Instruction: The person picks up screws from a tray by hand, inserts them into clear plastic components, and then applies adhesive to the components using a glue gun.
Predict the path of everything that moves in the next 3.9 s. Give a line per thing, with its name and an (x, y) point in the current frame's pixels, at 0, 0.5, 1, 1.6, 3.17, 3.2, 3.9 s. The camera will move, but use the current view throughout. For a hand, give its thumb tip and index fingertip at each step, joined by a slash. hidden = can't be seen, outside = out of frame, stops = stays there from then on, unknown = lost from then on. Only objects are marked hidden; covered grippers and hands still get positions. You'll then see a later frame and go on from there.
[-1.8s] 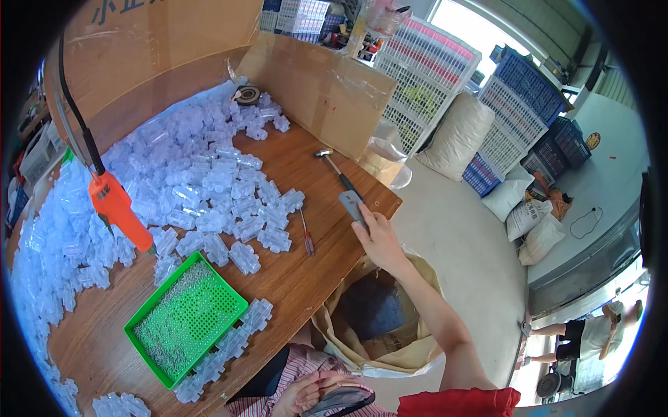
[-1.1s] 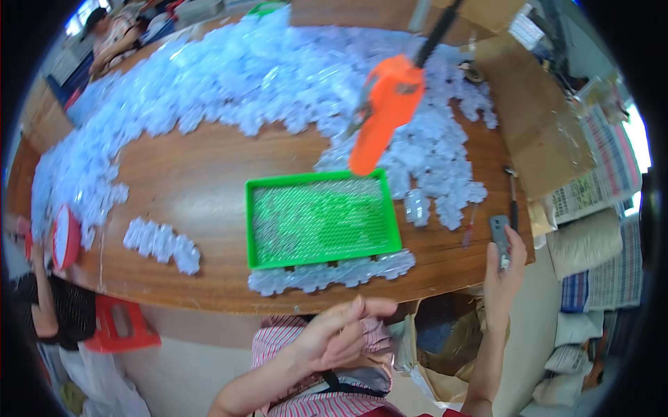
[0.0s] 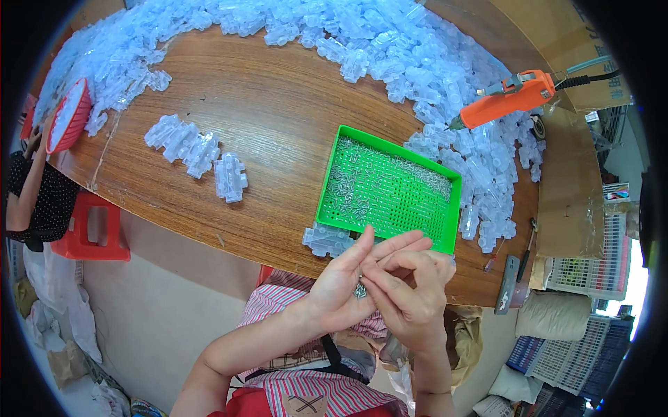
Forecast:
handful of small silver screws: (360, 290) (335, 294) (322, 317) (329, 324) (373, 305) (374, 305) (364, 308)
left hand: (367, 225)/(415, 234) (346, 230)/(392, 240) (331, 270)/(368, 281) (331, 283)/(371, 299) (388, 253)/(424, 268) (389, 252)/(425, 269) (374, 256)/(409, 269)
right hand: (375, 284)/(373, 269) (354, 296)/(357, 277) (398, 304)/(409, 300) (407, 289)/(416, 284) (394, 313)/(398, 302) (390, 313)/(395, 301) (366, 315)/(374, 306)

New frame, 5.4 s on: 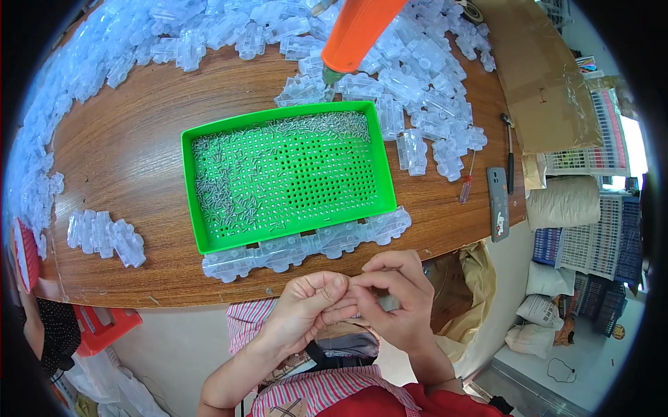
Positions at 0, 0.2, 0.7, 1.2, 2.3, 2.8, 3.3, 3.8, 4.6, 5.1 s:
handful of small silver screws: hidden hidden hidden hidden (297, 327) (295, 322) (293, 316) (307, 310) hidden hidden
right hand: (358, 289)/(357, 277) (381, 248)/(383, 239) (371, 247)/(369, 233) (372, 248)/(371, 234) (360, 260)/(359, 256) (337, 253)/(332, 243) (347, 285)/(346, 275) (331, 315)/(316, 298) (337, 288)/(334, 260) (326, 287)/(327, 259)

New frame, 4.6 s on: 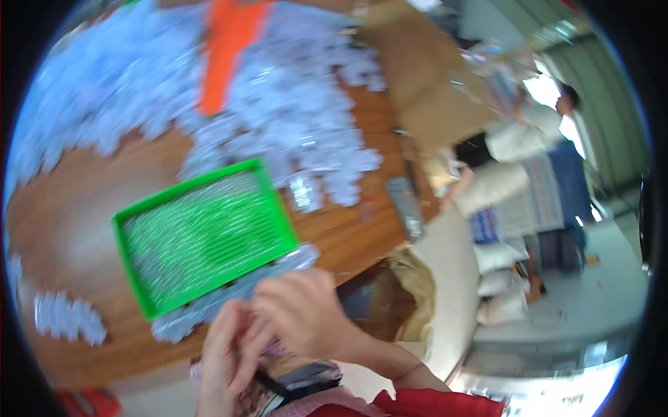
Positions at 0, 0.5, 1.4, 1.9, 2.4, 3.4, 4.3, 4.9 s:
handful of small silver screws: hidden hidden hidden hidden (239, 362) hidden (215, 368) (223, 361)
left hand: (225, 309)/(246, 305) (233, 312)/(245, 290) (233, 335)/(246, 329) (216, 328)/(228, 309) (193, 309)/(252, 288) unknown
right hand: (270, 324)/(259, 301) (260, 324)/(253, 301) (263, 297)/(260, 291) (260, 298)/(251, 292) (265, 355)/(249, 347) (256, 319)/(247, 315) (253, 336)/(245, 330) (246, 359)/(226, 350)

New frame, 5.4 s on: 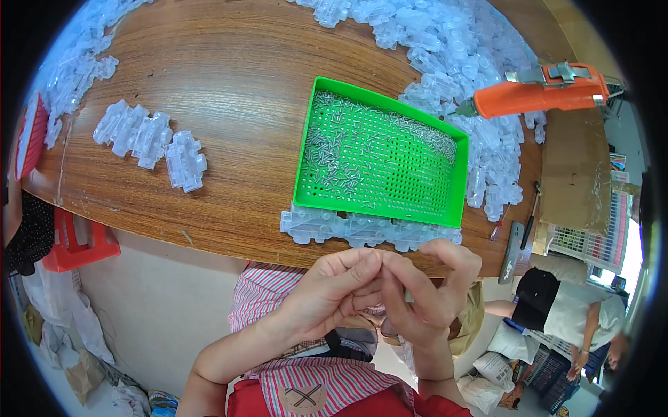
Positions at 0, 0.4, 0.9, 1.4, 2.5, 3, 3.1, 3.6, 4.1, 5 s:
handful of small silver screws: hidden hidden hidden (278, 304) (329, 292) (271, 297) (278, 298) hidden hidden (292, 300)
left hand: (369, 252)/(393, 261) (367, 261)/(377, 270) (327, 251)/(348, 272) (273, 247)/(307, 261) (309, 209)/(387, 213) (230, 241)/(281, 214) (240, 239)/(293, 212) unknown
right hand: (391, 272)/(397, 256) (389, 275)/(393, 261) (371, 245)/(375, 238) (362, 242)/(360, 234) (351, 294)/(345, 281) (352, 241)/(357, 236) (348, 240)/(353, 232) (350, 238)/(353, 231) (349, 233)/(355, 228) (316, 308)/(304, 296)

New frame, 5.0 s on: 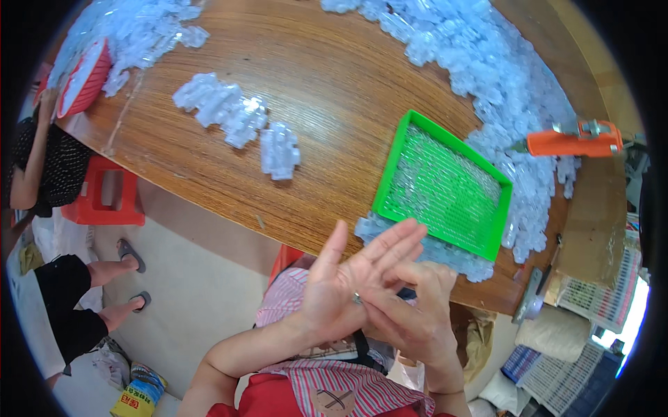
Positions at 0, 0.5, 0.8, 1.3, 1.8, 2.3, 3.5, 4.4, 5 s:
handful of small silver screws: (356, 298) hidden hidden hidden hidden hidden (317, 281) hidden hidden
left hand: (337, 219)/(412, 226) (392, 252)/(407, 259) (402, 249)/(415, 250) (403, 253)/(414, 259) (333, 249)/(356, 271) (346, 241)/(372, 270) (303, 218)/(335, 228) (465, 123)/(471, 140) (579, 201)/(560, 206)
right hand: (373, 309)/(372, 295) (418, 271)/(419, 264) (419, 259)/(426, 254) (414, 273)/(420, 264) (403, 264)/(406, 258) (399, 259)/(395, 248) (396, 256)/(403, 246) (498, 283)/(503, 281) (484, 278)/(495, 274)

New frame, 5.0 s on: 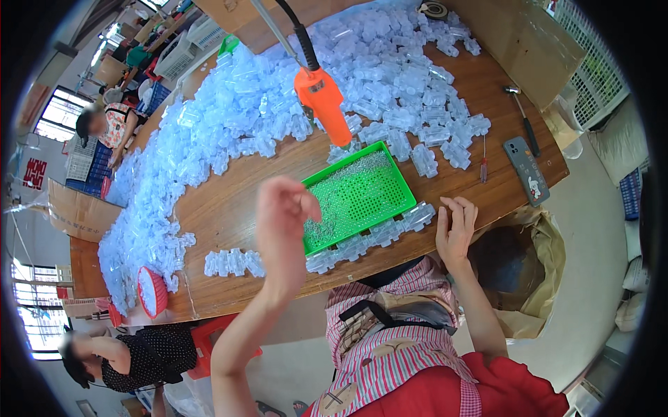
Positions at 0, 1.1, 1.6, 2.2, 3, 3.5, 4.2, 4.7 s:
clear plastic component: (320, 263) (320, 263) (320, 263) (320, 263) (315, 269) (300, 256) (291, 224) (287, 223)
right hand: (441, 210)/(442, 199) (448, 214)/(449, 205) (442, 215)/(443, 206) (447, 232)/(450, 220) (339, 285)/(337, 276) (334, 234)/(316, 242) (335, 199)/(308, 204) (332, 196)/(306, 205)

